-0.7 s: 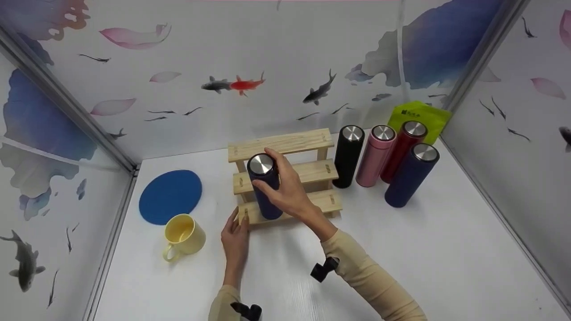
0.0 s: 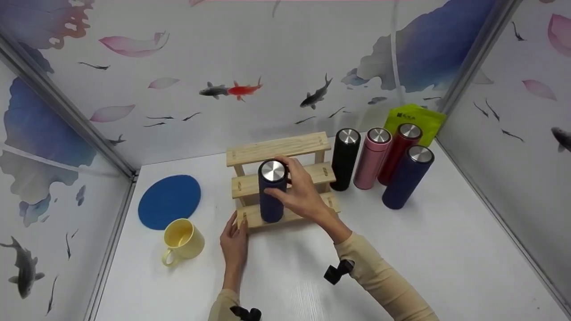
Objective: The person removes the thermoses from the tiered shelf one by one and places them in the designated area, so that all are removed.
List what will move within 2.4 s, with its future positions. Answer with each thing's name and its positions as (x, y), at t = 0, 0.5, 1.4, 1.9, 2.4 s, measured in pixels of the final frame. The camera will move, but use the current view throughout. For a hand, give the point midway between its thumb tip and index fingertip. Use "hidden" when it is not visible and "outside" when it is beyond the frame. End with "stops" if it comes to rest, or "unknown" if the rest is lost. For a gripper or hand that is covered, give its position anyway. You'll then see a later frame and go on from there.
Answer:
dark blue thermos with silver lid: (272, 191) (290, 187) (333, 178) (352, 176) (366, 178)
right hand: (274, 175) (299, 169) (346, 156) (366, 154) (376, 156)

